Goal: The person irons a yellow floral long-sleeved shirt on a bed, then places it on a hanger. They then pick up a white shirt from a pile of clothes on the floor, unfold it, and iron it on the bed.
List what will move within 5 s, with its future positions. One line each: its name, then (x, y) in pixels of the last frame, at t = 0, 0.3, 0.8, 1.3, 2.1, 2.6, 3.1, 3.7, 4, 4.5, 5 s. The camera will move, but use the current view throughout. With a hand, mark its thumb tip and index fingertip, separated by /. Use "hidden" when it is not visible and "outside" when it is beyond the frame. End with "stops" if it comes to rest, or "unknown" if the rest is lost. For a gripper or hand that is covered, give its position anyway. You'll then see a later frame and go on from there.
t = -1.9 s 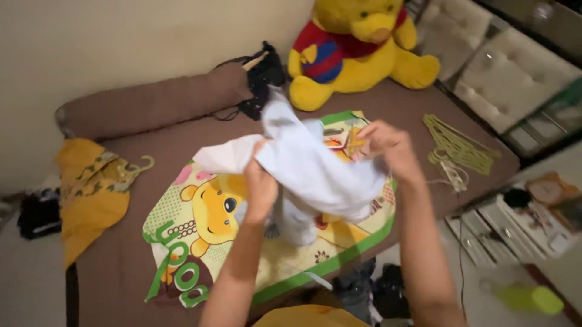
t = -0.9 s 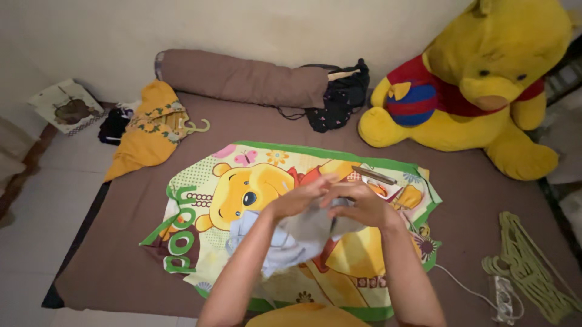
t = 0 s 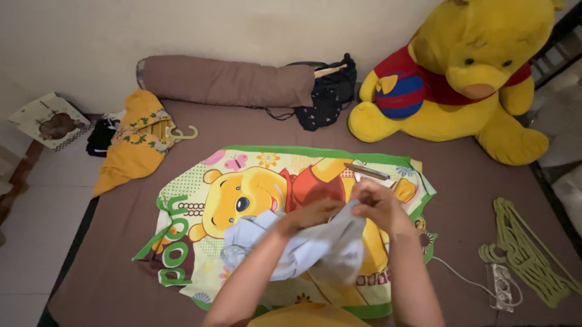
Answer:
pale blue-white shirt: (296, 243) (302, 228) (300, 241) (298, 243) (296, 245) (293, 248) (292, 252) stops
left hand: (342, 214)/(347, 216) (316, 184)/(318, 183) (321, 207)/(320, 199) (317, 209)/(316, 201) (314, 214)/(316, 208) (310, 214)/(315, 210) (313, 219)/(317, 218) (309, 214)/(313, 212) (306, 212)/(309, 211) (303, 211)/(307, 213) (305, 210)/(304, 215)
right hand: (351, 211)/(355, 200) (365, 200)/(364, 189) (334, 206)/(334, 198) (328, 213)/(329, 201) (326, 211)/(327, 202) (323, 213)/(323, 208) (325, 221)/(328, 211) (320, 216)/(317, 210) (317, 216)/(315, 209) (314, 214)/(311, 216) (311, 220)/(313, 212)

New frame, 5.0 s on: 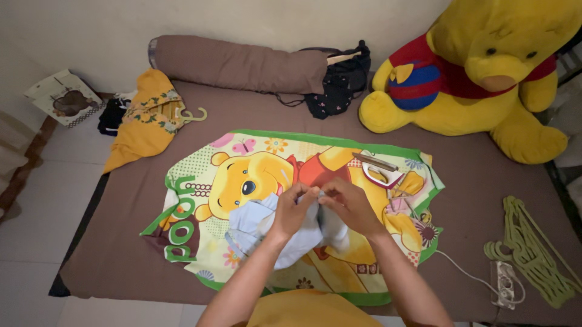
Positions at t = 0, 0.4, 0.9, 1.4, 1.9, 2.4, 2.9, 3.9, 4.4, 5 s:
pale blue-white shirt: (298, 233) (295, 223) (294, 192) (316, 155) (335, 125) (330, 139) (313, 101) (291, 171) (294, 173) (303, 109)
left hand: (316, 191)/(314, 197) (308, 186)/(303, 187) (270, 153)/(259, 145) (249, 98)/(246, 99) (226, 51)/(235, 34) (270, 73)/(277, 61) (267, 85)/(271, 69) (268, 218)/(265, 208) (294, 210)/(302, 222) (281, 93)/(286, 84)
right hand: (321, 201)/(324, 193) (325, 212)/(326, 198) (367, 178)/(369, 160) (415, 109)/(417, 98) (477, 81)/(468, 63) (423, 82)/(407, 85) (410, 106)/(405, 97) (349, 218)/(350, 213) (352, 200)/(347, 198) (351, 143)/(348, 135)

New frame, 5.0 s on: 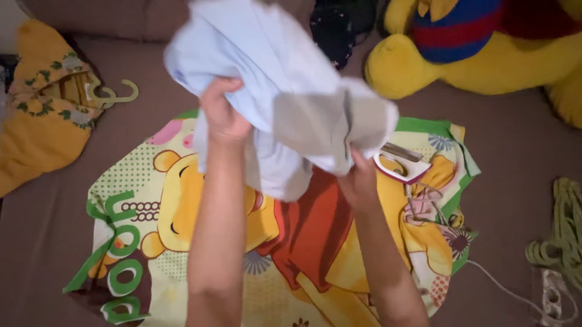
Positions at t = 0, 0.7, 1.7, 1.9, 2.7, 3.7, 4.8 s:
pale blue-white shirt: (277, 95) (271, 162) (273, 164) (271, 166) (271, 165) (264, 161) (264, 161)
Winnie the Pooh blanket: (277, 225) (277, 225) (277, 225) (277, 225) (277, 225) (288, 210) (307, 202)
left hand: (233, 85)/(240, 67) (287, 219)/(280, 214) (309, 238)/(299, 222) (308, 237)/(295, 219) (331, 229)/(330, 207) (417, 259)/(402, 232) (448, 277)/(445, 258)
right hand: (353, 149)/(348, 133) (367, 206)/(362, 203) (366, 207)/(374, 210) (363, 213)/(375, 216) (349, 218)/(356, 202) (455, 233)/(472, 230) (527, 226)/(545, 225)

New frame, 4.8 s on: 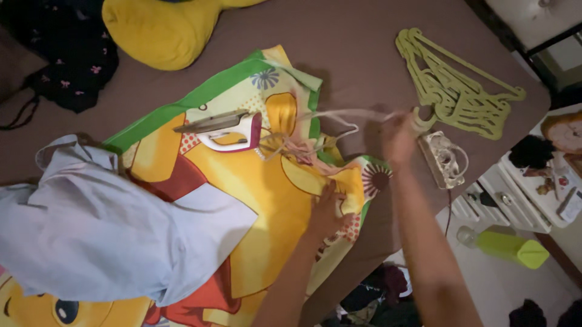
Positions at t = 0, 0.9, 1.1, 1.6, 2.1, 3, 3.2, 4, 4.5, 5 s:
pale blue-white shirt: (114, 234) (114, 234) (114, 234) (114, 234) (114, 234) (114, 234) (114, 234) (129, 239) (135, 234) (151, 233)
white and magenta iron: (227, 131) (227, 131) (227, 131) (227, 131) (227, 131) (227, 131) (232, 143) (221, 234) (202, 237) (207, 249)
Winnie the Pooh blanket: (191, 241) (185, 239) (184, 240) (190, 244) (183, 246) (202, 258) stops
left hand: (352, 216)/(344, 198) (351, 217)/(346, 195) (318, 199)/(311, 182) (321, 223)/(319, 203) (335, 222)/(330, 201) (225, 238)/(204, 224) (211, 254)/(195, 242) (197, 285)/(188, 287) (197, 290)/(190, 281) (213, 286)/(197, 285)
right hand: (387, 124)/(399, 114) (358, 133)/(364, 124) (325, 163)/(334, 147) (375, 179)/(388, 170) (416, 191)/(420, 190) (245, 172)/(241, 159) (245, 157)/(237, 148) (232, 212)/(249, 206) (210, 210)/(228, 202) (220, 223)/(238, 218)

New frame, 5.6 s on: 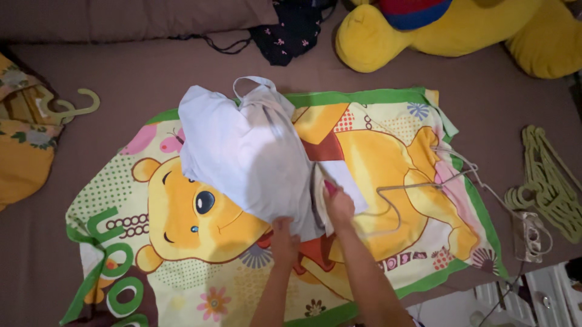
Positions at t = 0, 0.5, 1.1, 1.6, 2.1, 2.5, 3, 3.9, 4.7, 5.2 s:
pale blue-white shirt: (257, 163) (258, 164) (262, 165) (250, 147) (243, 187) (166, 273) (241, 231) (234, 217) stops
white and magenta iron: (325, 195) (333, 196) (370, 196) (381, 208) (381, 208) (381, 208) (381, 208) (381, 208) (375, 191) (315, 181)
left hand: (295, 238)/(291, 220) (290, 241)/(282, 229) (285, 235)/(279, 225) (274, 186)/(265, 178) (137, 199)/(129, 181) unknown
right hand: (324, 188)/(337, 193) (330, 188)/(343, 188) (369, 187)/(383, 189) (339, 197)/(341, 193) (343, 203)/(352, 190) (502, 174)/(513, 168) (364, 198)/(366, 195) (327, 215)/(324, 209) (375, 185)/(381, 174) (312, 174)/(316, 167)

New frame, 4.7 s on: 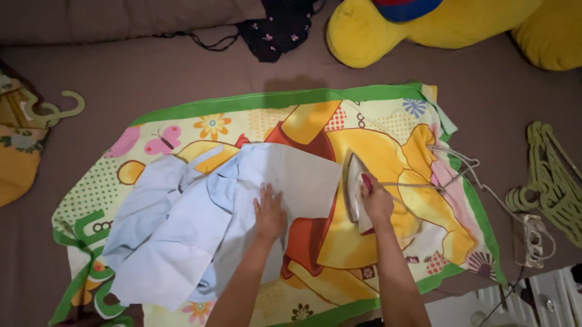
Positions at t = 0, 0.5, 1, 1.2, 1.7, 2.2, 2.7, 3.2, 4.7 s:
white and magenta iron: (361, 191) (299, 182) (297, 181) (295, 162) (314, 167) (293, 178) (296, 181) (313, 192) (320, 173)
left hand: (283, 212)/(280, 194) (277, 210)/(270, 188) (274, 208)/(270, 182) (274, 209)/(269, 182) (276, 210)/(269, 183) (276, 210)/(269, 182) (276, 212)/(270, 183) (274, 213)/(269, 185) (265, 209)/(266, 188)
right hand: (361, 184)/(368, 173) (297, 174)/(300, 166) (294, 172)/(298, 162) (293, 152)/(299, 144) (314, 157)/(315, 149) (292, 169)/(297, 158) (293, 172)/(298, 157) (312, 187)/(315, 178) (320, 167)/(322, 151)

